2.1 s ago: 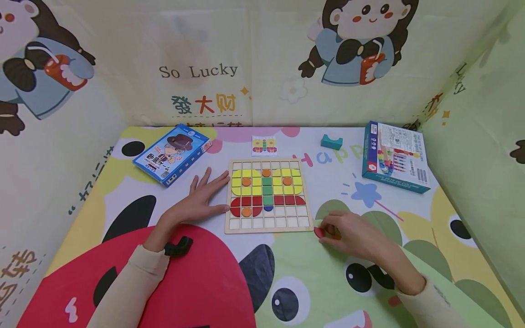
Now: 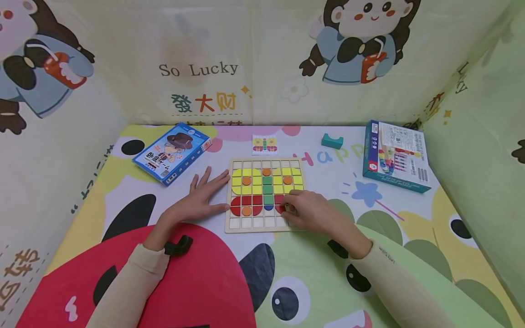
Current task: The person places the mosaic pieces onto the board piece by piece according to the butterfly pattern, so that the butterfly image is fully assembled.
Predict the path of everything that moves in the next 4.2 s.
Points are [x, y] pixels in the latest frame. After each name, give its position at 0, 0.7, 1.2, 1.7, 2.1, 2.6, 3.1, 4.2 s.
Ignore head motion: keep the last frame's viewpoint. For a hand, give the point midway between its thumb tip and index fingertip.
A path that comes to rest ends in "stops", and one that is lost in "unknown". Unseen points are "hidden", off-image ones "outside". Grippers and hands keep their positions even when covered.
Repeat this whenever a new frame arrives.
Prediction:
orange round mosaic piece: hidden [338, 239] [337, 240] [338, 239] [336, 236] [311, 217] [293, 209] [292, 210]
right hand: [282, 217] [319, 220] [337, 242] [339, 246] [337, 243] [311, 223] [291, 215] [293, 214]

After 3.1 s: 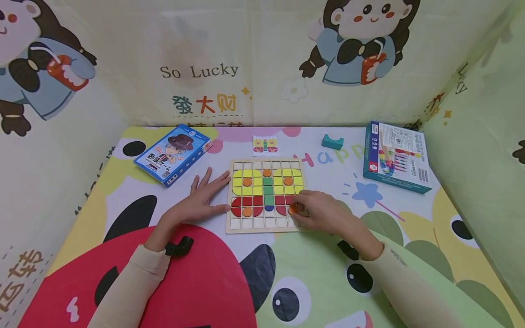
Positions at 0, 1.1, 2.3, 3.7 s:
right hand: [291, 215] [294, 215] [328, 230] unknown

